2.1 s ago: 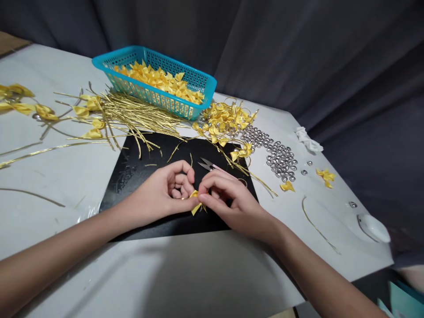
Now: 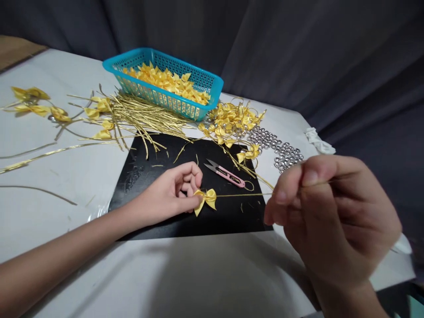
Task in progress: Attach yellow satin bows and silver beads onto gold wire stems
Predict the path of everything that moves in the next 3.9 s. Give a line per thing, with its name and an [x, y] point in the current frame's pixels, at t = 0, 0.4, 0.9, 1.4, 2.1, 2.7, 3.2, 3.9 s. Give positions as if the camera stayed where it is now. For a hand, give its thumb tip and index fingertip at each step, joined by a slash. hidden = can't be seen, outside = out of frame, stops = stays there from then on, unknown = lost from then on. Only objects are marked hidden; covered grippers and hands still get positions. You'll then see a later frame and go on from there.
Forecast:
yellow satin bow: [205, 199] [203, 206] [203, 203] [203, 207] [204, 203] [203, 188] [203, 195] [203, 189]
thin gold wire stem: [242, 195] [228, 209] [234, 192] [196, 205] [197, 201] [204, 205] [204, 210] [202, 205]
left hand: [202, 202]/[196, 189] [204, 204]/[198, 192] [198, 203]/[192, 195] [204, 197]/[198, 194] [204, 192]/[195, 189] [202, 184]/[190, 176] [210, 194]/[207, 190] [206, 188]/[200, 186]
right hand: [304, 176]/[304, 180] [246, 172]/[247, 181] [295, 165]/[292, 168] [211, 197]/[206, 185] [207, 207]/[214, 204] [213, 189]/[225, 199] [211, 190]/[211, 196] [245, 202]/[232, 171]

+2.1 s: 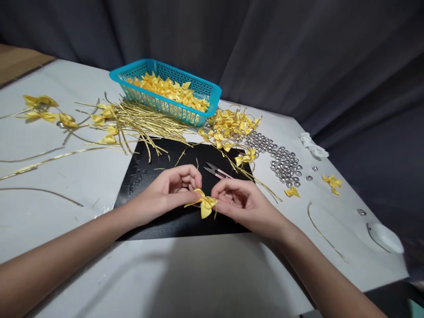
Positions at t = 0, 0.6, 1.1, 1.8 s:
yellow satin bow: [205, 203] [203, 190] [204, 196] [204, 191]
thin gold wire stem: [199, 201] [205, 205] [205, 211] [203, 205]
left hand: [205, 193]/[197, 190] [203, 186]/[192, 178] [211, 196]/[208, 192] [207, 189]/[201, 188]
right hand: [208, 206]/[214, 205] [214, 190]/[225, 200] [211, 191]/[212, 197] [242, 202]/[231, 173]

